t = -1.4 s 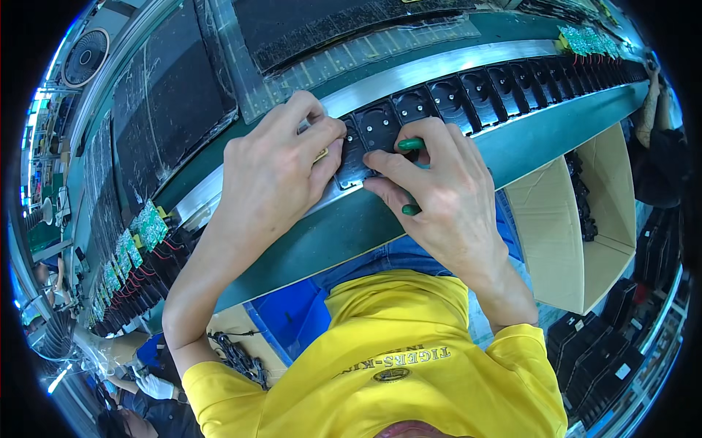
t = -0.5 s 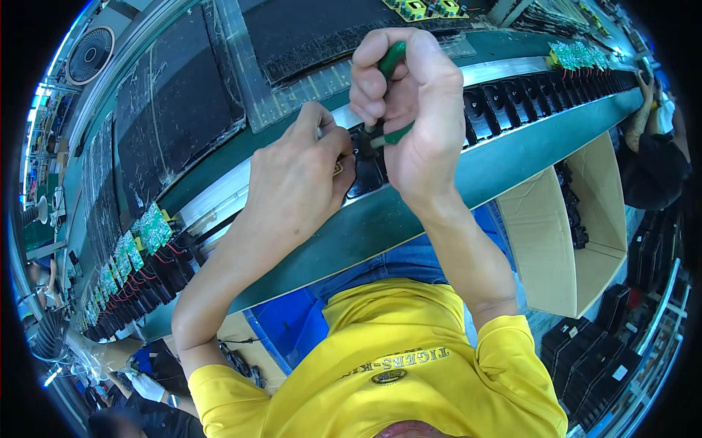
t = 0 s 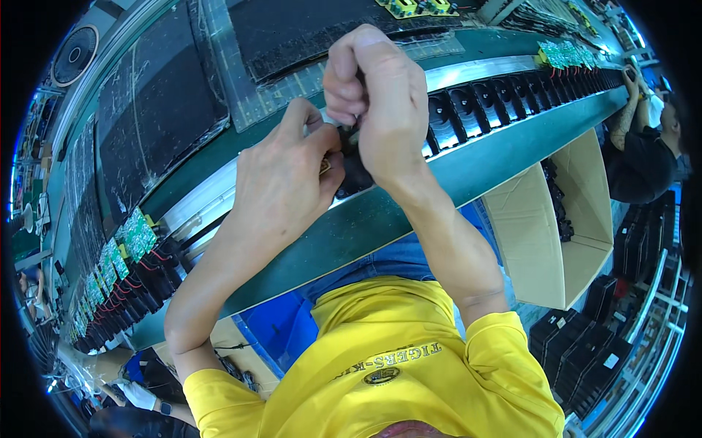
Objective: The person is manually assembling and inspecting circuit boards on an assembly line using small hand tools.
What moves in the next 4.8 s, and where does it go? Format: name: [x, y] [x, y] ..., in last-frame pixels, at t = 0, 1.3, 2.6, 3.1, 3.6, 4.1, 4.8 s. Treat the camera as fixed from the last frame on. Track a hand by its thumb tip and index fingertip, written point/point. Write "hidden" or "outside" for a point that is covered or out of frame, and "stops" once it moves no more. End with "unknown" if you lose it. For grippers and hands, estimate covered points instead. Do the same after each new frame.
green-handled pliers: [353, 123] [572, 109] [564, 134] [485, 128] [471, 137] [380, 201] [389, 214]
small circuit board with wires: [326, 164] [178, 196] hidden [165, 202] stops
small circuit board with wires: hidden hidden outside [354, 153] [304, 187] [252, 164] [257, 164]
black plastic housing: [353, 175] [199, 244] [189, 251] [189, 251] [189, 251] hidden hidden
black plastic housing: [376, 143] [376, 143] [376, 143] [355, 153] [335, 164] [317, 175] [318, 177]
left hand: [327, 159]/[324, 153] [188, 234]/[195, 219] outside [377, 180]/[380, 99] [357, 177]/[355, 162] [283, 168]/[275, 169] [284, 164]/[276, 163]
right hand: [356, 54]/[321, 73] [556, 90]/[561, 89] [518, 121]/[527, 89] [396, 145]/[394, 119] [377, 160]/[375, 139] [345, 206]/[338, 192] unknown

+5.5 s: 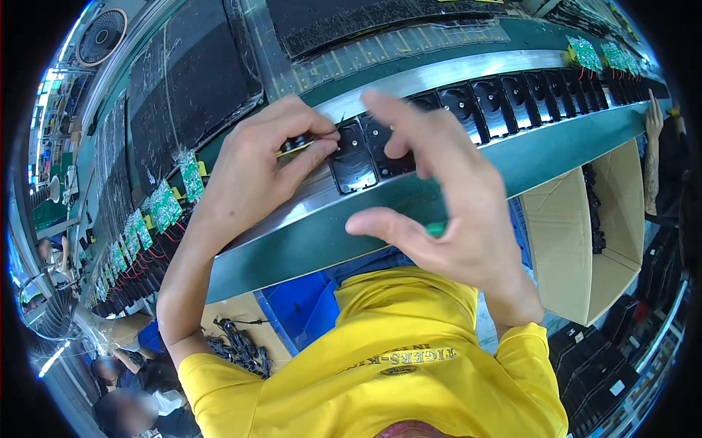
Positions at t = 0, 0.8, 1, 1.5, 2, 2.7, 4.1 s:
green-handled pliers: [435, 224] [363, 105] [347, 132] [483, 134] [416, 178] [419, 176] [367, 105]
small circuit board with wires: [294, 145] [310, 162] [312, 159] [302, 153] [299, 134] [317, 156] hidden
black plastic housing: [352, 158] [352, 158] [352, 158] [352, 158] [351, 157] [355, 157] [223, 213]
left hand: [320, 147]/[318, 145] [317, 149]/[324, 149] [318, 148]/[325, 148] [322, 151]/[324, 143] [326, 147]/[330, 144] [334, 141]/[332, 142] [353, 149]/[347, 137]
right hand: [363, 191]/[364, 146] [398, 20]/[346, 54] [377, 40]/[349, 80] [464, 102]/[414, 62] [384, 181]/[381, 166] [383, 180]/[381, 166] [370, 43]/[338, 63]

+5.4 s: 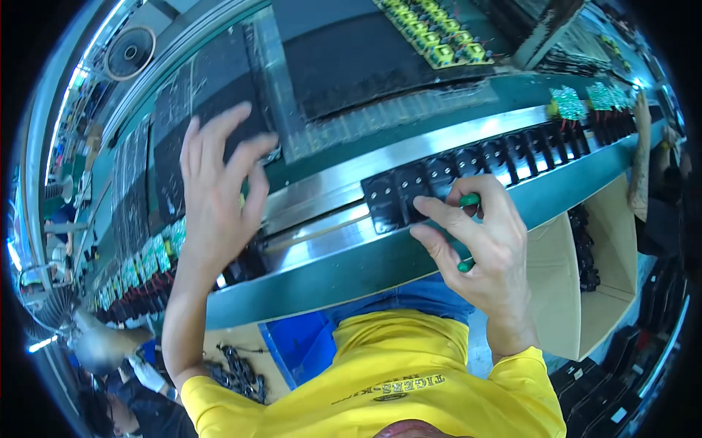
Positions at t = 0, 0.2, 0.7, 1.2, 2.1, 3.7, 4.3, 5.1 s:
green-handled pliers: [469, 224] [502, 227] [551, 226] [505, 151] [511, 185] hidden [456, 232] [402, 169]
small circuit board with wires: hidden hidden outside [387, 104] [350, 208] [330, 190] [335, 190] [342, 201]
left hand: [254, 170]/[267, 145] [325, 36]/[325, 9] outside [411, 110]/[408, 55] [395, 200]/[385, 199] [353, 196]/[348, 193] [355, 192]/[357, 189] [352, 194]/[361, 193]
right hand: [426, 228]/[423, 205] [457, 226]/[457, 203] [512, 217]/[516, 195] [458, 150]/[467, 107] [437, 193]/[446, 175] unknown

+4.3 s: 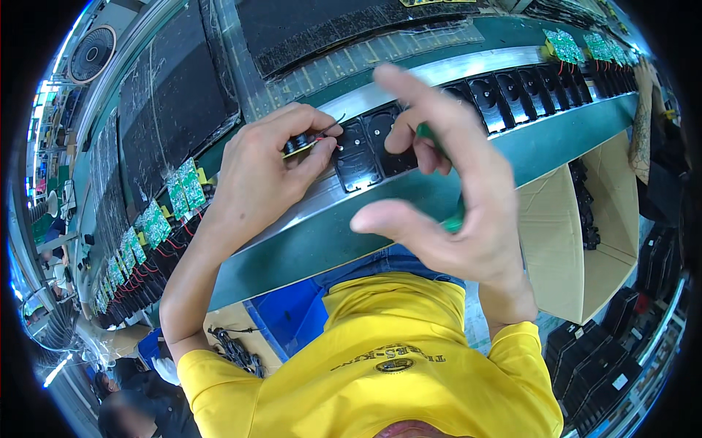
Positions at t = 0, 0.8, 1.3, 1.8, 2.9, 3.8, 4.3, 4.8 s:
green-handled pliers: [444, 181] [370, 107] [478, 140] [426, 172] [426, 173] [377, 103] [366, 128] [406, 182]
small circuit board with wires: [299, 145] [308, 156] [309, 152] [315, 157] [329, 146] [337, 152] [334, 125] [332, 97]
black plastic housing: [355, 157] [355, 157] [355, 157] [361, 157] [363, 159] [368, 163] [368, 163] [356, 154]
left hand: [322, 145]/[325, 140] [321, 147]/[330, 144] [330, 151]/[332, 144] [337, 144]/[339, 143] [344, 137]/[336, 139] [341, 147]/[335, 144] [349, 148]/[345, 139] [325, 104]/[334, 72]
right hand: [370, 184]/[366, 110] [401, 27]/[357, 54] [445, 106]/[404, 58] [396, 178]/[392, 161] [396, 179]/[392, 162] [399, 23]/[331, 51] [355, 42]/[332, 61] [388, 181]/[381, 169]

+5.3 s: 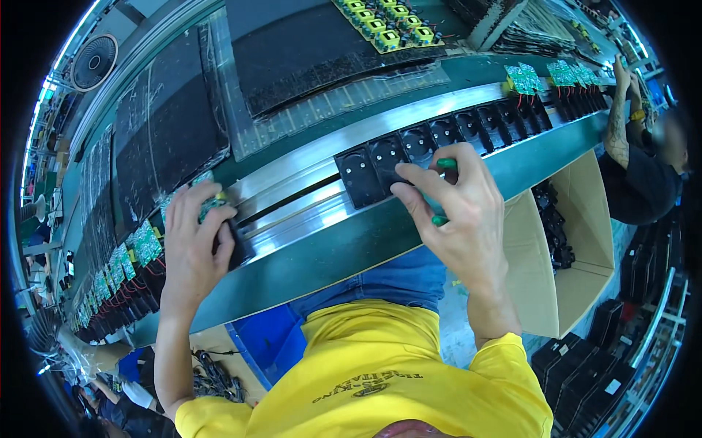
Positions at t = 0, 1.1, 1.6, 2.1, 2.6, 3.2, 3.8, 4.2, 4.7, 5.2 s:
green-handled pliers: [444, 188] [421, 57] [422, 57] [421, 51] [441, 57] [450, 133] [472, 163] [453, 175] [410, 200] [412, 198]
small circuit board with wires: hidden hidden outside [292, 6] [284, 38] [355, 134] [359, 187] [299, 175] [299, 163] [301, 165]
small circuit board with wires: hidden hidden hidden [286, 9] [289, 66] stops
small circuit board with wires: hidden hidden hidden [292, 21] [303, 61] [292, 48] stops
left hand: [225, 226]/[231, 204] outside outside [302, 9]/[298, 0] [304, 44]/[273, 13] [364, 158]/[341, 22] [384, 205]/[381, 128] [353, 175]/[349, 169] [325, 167]/[318, 165] [323, 166]/[315, 162]
right hand: [398, 188]/[401, 173] [431, 65]/[436, 67] [429, 66]/[435, 67] [428, 63]/[433, 65] [439, 68]/[440, 59] [378, 178]/[372, 111] [380, 185]/[378, 157] [377, 202]/[382, 169] [378, 199]/[381, 187] [379, 198]/[381, 188]

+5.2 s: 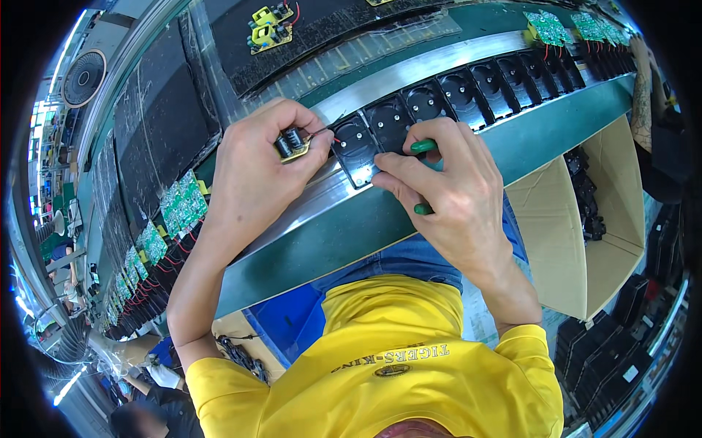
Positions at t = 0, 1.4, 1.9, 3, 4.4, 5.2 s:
green-handled pliers: [426, 171] [373, 98] [450, 119] [430, 168] [353, 112] [406, 171]
small circuit board with wires: [293, 143] [311, 156] [313, 149] [327, 148] [346, 143] [329, 92]
black plastic housing: [356, 150] [365, 154] [365, 154] [363, 154] [369, 156] [356, 150]
left hand: [318, 141]/[309, 138] [322, 146]/[334, 141] [327, 146]/[331, 143] [340, 134]/[339, 132] [345, 143]/[339, 138] [331, 96]/[339, 67]
right hand: [387, 173]/[387, 161] [394, 19]/[339, 33] [424, 50]/[375, 20] [396, 174]/[389, 155] [361, 29]/[327, 52] [386, 178]/[388, 162]

